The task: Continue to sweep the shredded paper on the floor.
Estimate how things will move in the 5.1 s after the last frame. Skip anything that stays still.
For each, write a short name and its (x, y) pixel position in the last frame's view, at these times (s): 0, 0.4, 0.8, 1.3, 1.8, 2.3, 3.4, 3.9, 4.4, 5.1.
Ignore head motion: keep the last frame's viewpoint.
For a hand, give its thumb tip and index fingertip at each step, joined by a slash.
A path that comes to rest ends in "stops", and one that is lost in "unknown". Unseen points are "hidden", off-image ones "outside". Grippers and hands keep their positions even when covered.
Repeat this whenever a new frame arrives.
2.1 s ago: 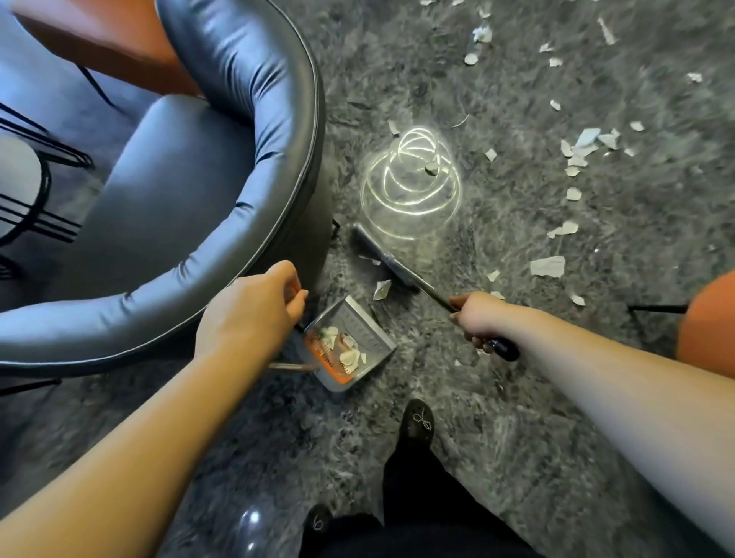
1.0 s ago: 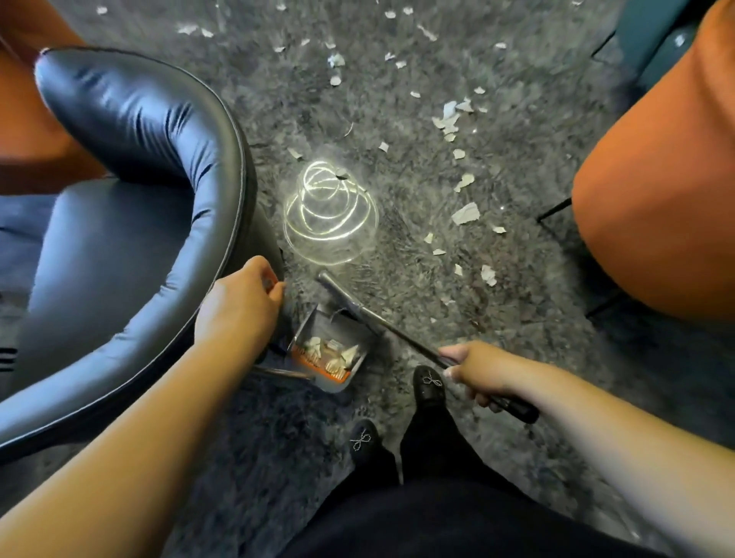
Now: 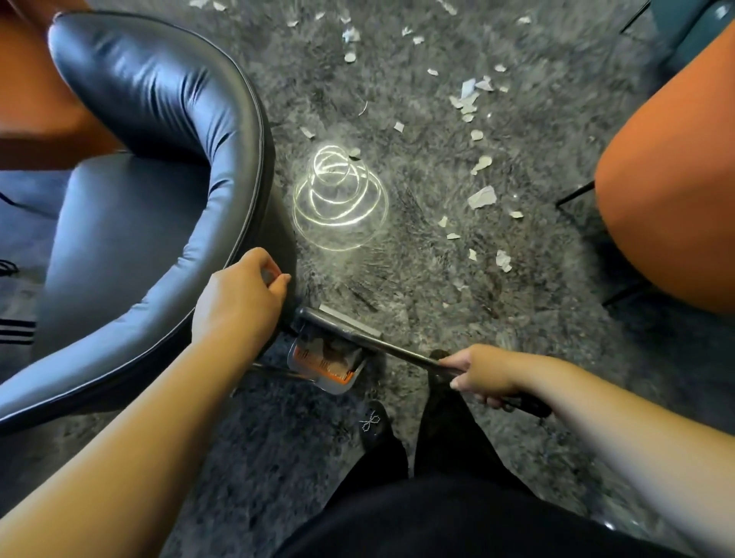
broom with metal handle: (385, 347) (428, 316) (546, 267) (619, 240) (550, 249) (472, 260) (516, 171) (476, 168) (504, 150) (551, 113)
gray dustpan with orange comb: (330, 354) (373, 305) (471, 234) (510, 197) (497, 192) (450, 204) (436, 141) (451, 115) (453, 106) (483, 54)
pile of white paper scraps: (331, 357) (375, 310) (469, 242) (509, 203) (495, 197) (452, 210) (434, 146) (454, 117) (452, 109) (480, 58)
left hand: (285, 270)/(275, 276) (334, 251)/(320, 246) (441, 175)/(432, 167) (503, 144)/(497, 134) (492, 130)/(486, 123) (448, 142)/(439, 138) (419, 73)/(407, 68) (452, 44)/(443, 40) (444, 35)/(433, 32) outside
right hand: (454, 380)/(432, 363) (486, 367)/(477, 340) (584, 320)/(580, 302) (641, 277)/(637, 270) (569, 285)/(561, 280) (500, 291)/(486, 280) (535, 196)/(532, 204) (519, 184)/(505, 191) (539, 173)/(537, 174) (567, 140)/(572, 146)

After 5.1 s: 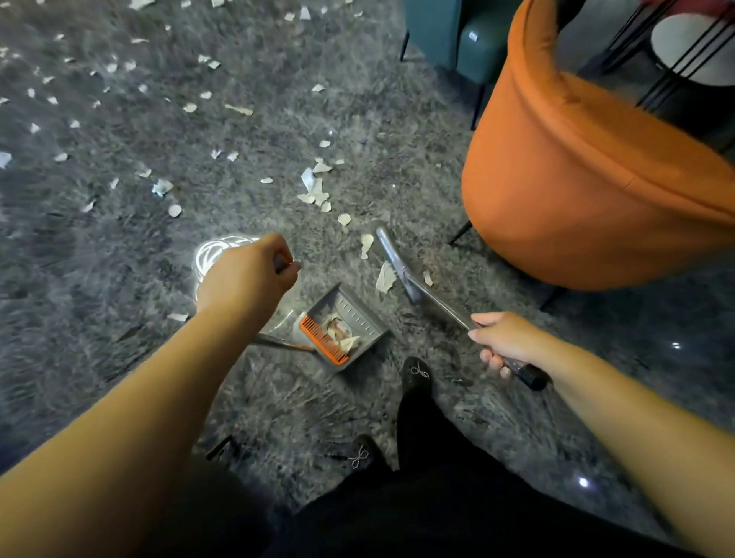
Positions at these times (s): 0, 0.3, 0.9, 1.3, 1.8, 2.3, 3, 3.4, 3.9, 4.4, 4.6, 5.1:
broom with metal handle: (432, 296) (459, 257) (426, 241) (403, 263) (397, 222) (357, 207) (265, 251) (271, 222) (242, 205) (220, 204) (211, 189) (188, 201)
gray dustpan with orange comb: (340, 328) (359, 279) (371, 235) (364, 239) (332, 241) (253, 242) (196, 241) (181, 241) (161, 229) (164, 211) (172, 204) (115, 238)
pile of white paper scraps: (340, 334) (359, 284) (370, 238) (366, 240) (331, 245) (251, 245) (199, 241) (182, 242) (161, 229) (164, 210) (172, 206) (114, 240)
left hand: (297, 260)/(284, 264) (321, 217)/(310, 219) (340, 168)/(330, 171) (329, 176)/(319, 178) (253, 213)/(243, 215) (190, 199)/(180, 201) (154, 192)/(140, 195) (120, 205)/(108, 210) (109, 196)/(95, 203) (109, 183)/(94, 190) (88, 201)/(77, 208) (16, 243)/outside
right hand: (470, 334)/(471, 315) (492, 289)/(494, 276) (462, 258)/(457, 251) (448, 270)/(437, 264) (433, 236)/(427, 229) (385, 217)/(385, 210) (301, 246)/(299, 246) (305, 225)/(304, 220) (270, 200)/(269, 200) (256, 183)/(253, 196) (251, 174)/(243, 184) (223, 189)/(213, 193)

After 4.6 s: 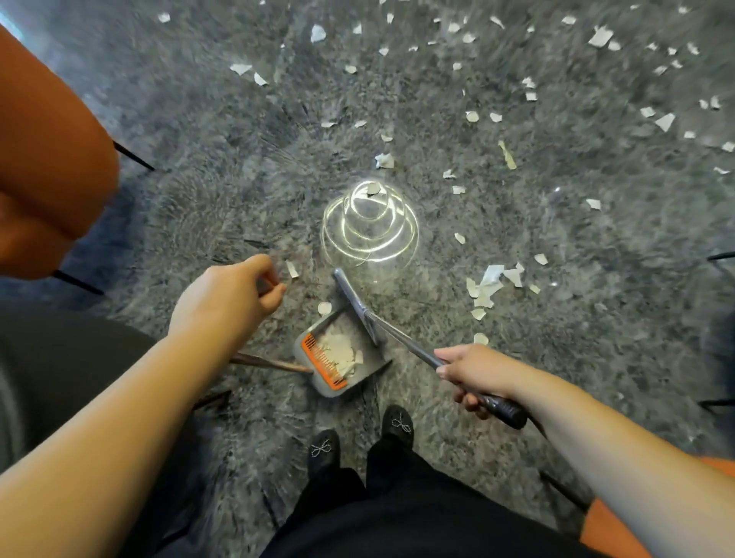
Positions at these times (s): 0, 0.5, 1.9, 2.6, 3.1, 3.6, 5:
broom with metal handle: (393, 330) (367, 305) (264, 262) (225, 221) (217, 244) (279, 248) (316, 262)
gray dustpan with orange comb: (340, 353) (264, 353) (141, 303) (141, 225) (125, 236) (179, 240) (243, 224)
pile of white paper scraps: (339, 354) (261, 354) (139, 307) (138, 227) (125, 238) (175, 244) (241, 227)
left hand: (284, 284)/(270, 285) (195, 290)/(174, 293) (79, 249)/(58, 256) (102, 174)/(85, 180) (87, 185)/(69, 187) (149, 180)/(134, 179) (236, 153)/(223, 150)
right hand: (438, 369)/(422, 355) (403, 333)/(393, 317) (293, 288)/(298, 271) (262, 238)/(258, 239) (256, 264)/(255, 266) (307, 290)/(306, 288) (335, 300)/(350, 290)

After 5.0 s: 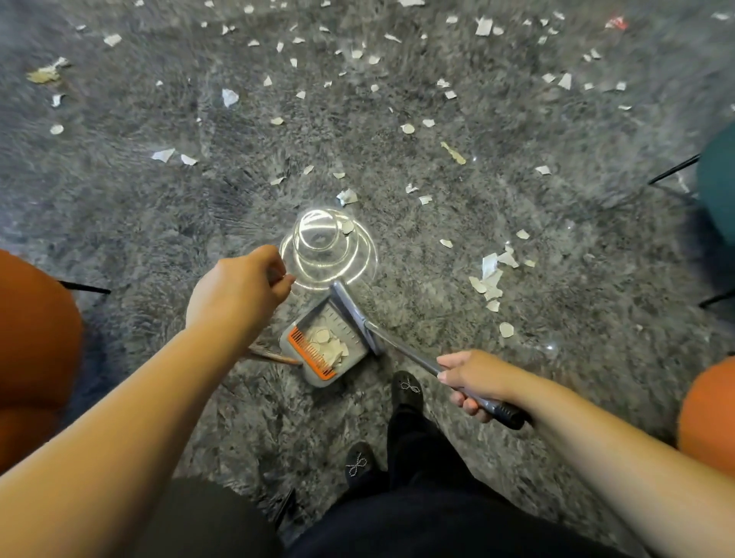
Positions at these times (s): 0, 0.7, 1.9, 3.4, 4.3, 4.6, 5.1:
broom with metal handle: (393, 342) (540, 326) (580, 273) (494, 301) (566, 218) (553, 200) (521, 185)
gray dustpan with orange comb: (326, 342) (477, 315) (571, 229) (473, 262) (502, 163) (510, 142) (510, 128)
pile of white paper scraps: (326, 346) (473, 320) (572, 230) (477, 260) (503, 160) (512, 139) (514, 129)
left hand: (290, 272)/(277, 274) (453, 249)/(438, 244) (577, 158)/(566, 154) (494, 224)/(486, 213) (498, 106)/(488, 103) (508, 85)/(501, 81) (513, 76)/(505, 75)
right hand: (438, 376)/(436, 355) (569, 373)/(565, 357) (633, 306)/(616, 298) (524, 344)/(519, 335) (585, 245)/(585, 239) (575, 220)/(574, 219) (560, 203)/(550, 206)

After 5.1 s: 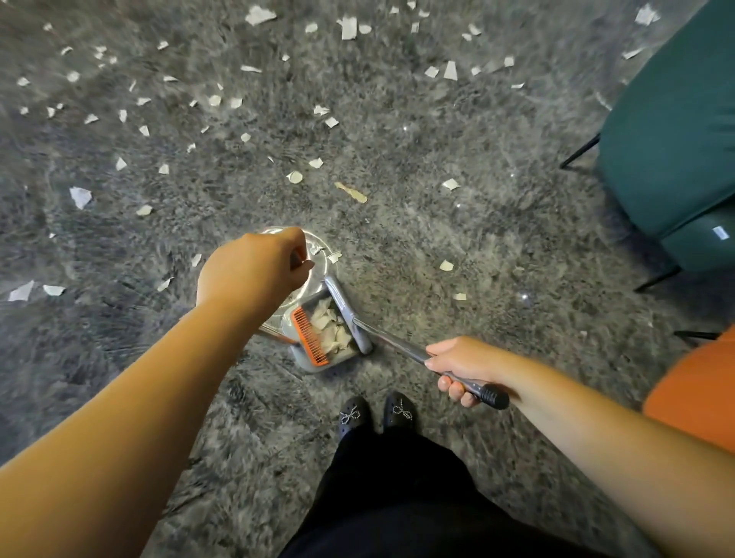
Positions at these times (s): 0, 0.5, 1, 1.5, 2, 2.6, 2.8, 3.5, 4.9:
broom with metal handle: (382, 336) (427, 325) (528, 296) (540, 270) (530, 266) (525, 321) (519, 374) outside outside
gray dustpan with orange comb: (324, 329) (361, 321) (451, 270) (498, 239) (503, 236) (481, 274) (484, 311) outside hidden
pile of white paper scraps: (330, 328) (365, 319) (456, 269) (502, 238) (509, 236) (490, 276) (494, 315) outside hidden
left hand: (307, 256)/(296, 257) (323, 243)/(312, 239) (439, 197)/(426, 194) (502, 170)/(490, 165) (501, 163)/(489, 157) (493, 194)/(485, 185) (519, 227)/(515, 213) outside unknown
right hand: (427, 364)/(425, 348) (460, 374)/(463, 352) (552, 340)/(556, 324) (560, 308)/(560, 294) (577, 304)/(563, 291) (544, 376)/(547, 362) (526, 439)/(538, 426) outside outside

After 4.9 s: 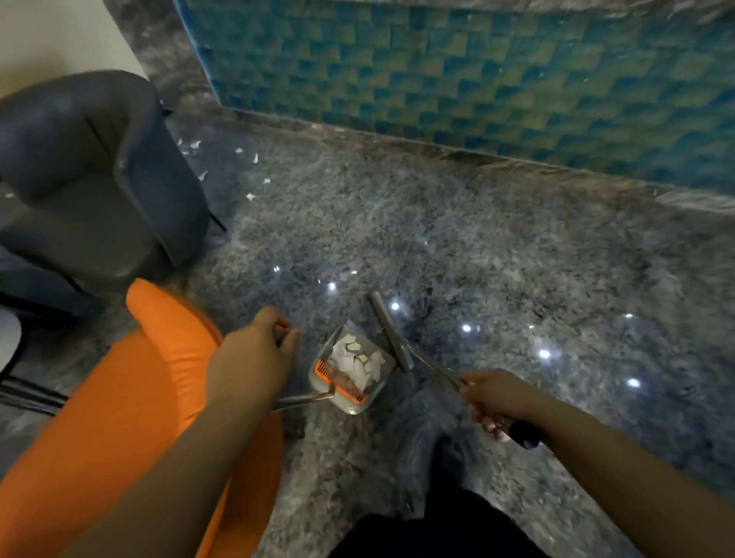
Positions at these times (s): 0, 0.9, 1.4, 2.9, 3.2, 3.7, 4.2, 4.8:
broom with metal handle: (427, 362) (337, 154) (300, 102) (236, 86) (227, 91) (226, 79) (238, 54) (243, 54)
gray dustpan with orange comb: (353, 368) (294, 144) (260, 92) (197, 73) (195, 72) (201, 67) (210, 50) (209, 44)
pile of white paper scraps: (357, 362) (296, 141) (262, 91) (197, 72) (195, 71) (201, 66) (210, 50) (209, 43)
left hand: (296, 331)/(280, 333) (256, 130)/(249, 130) (230, 80)/(225, 79) (179, 67)/(175, 66) (177, 65)/(173, 67) (180, 61)/(175, 60) (183, 45)/(180, 43) (190, 34)/(187, 35)
right hand: (466, 394)/(463, 393) (361, 159)/(354, 164) (319, 103)/(319, 112) (249, 82)/(253, 87) (246, 88)/(246, 88) (245, 72)/(245, 74) (256, 52)/(253, 53) (257, 51)/(257, 56)

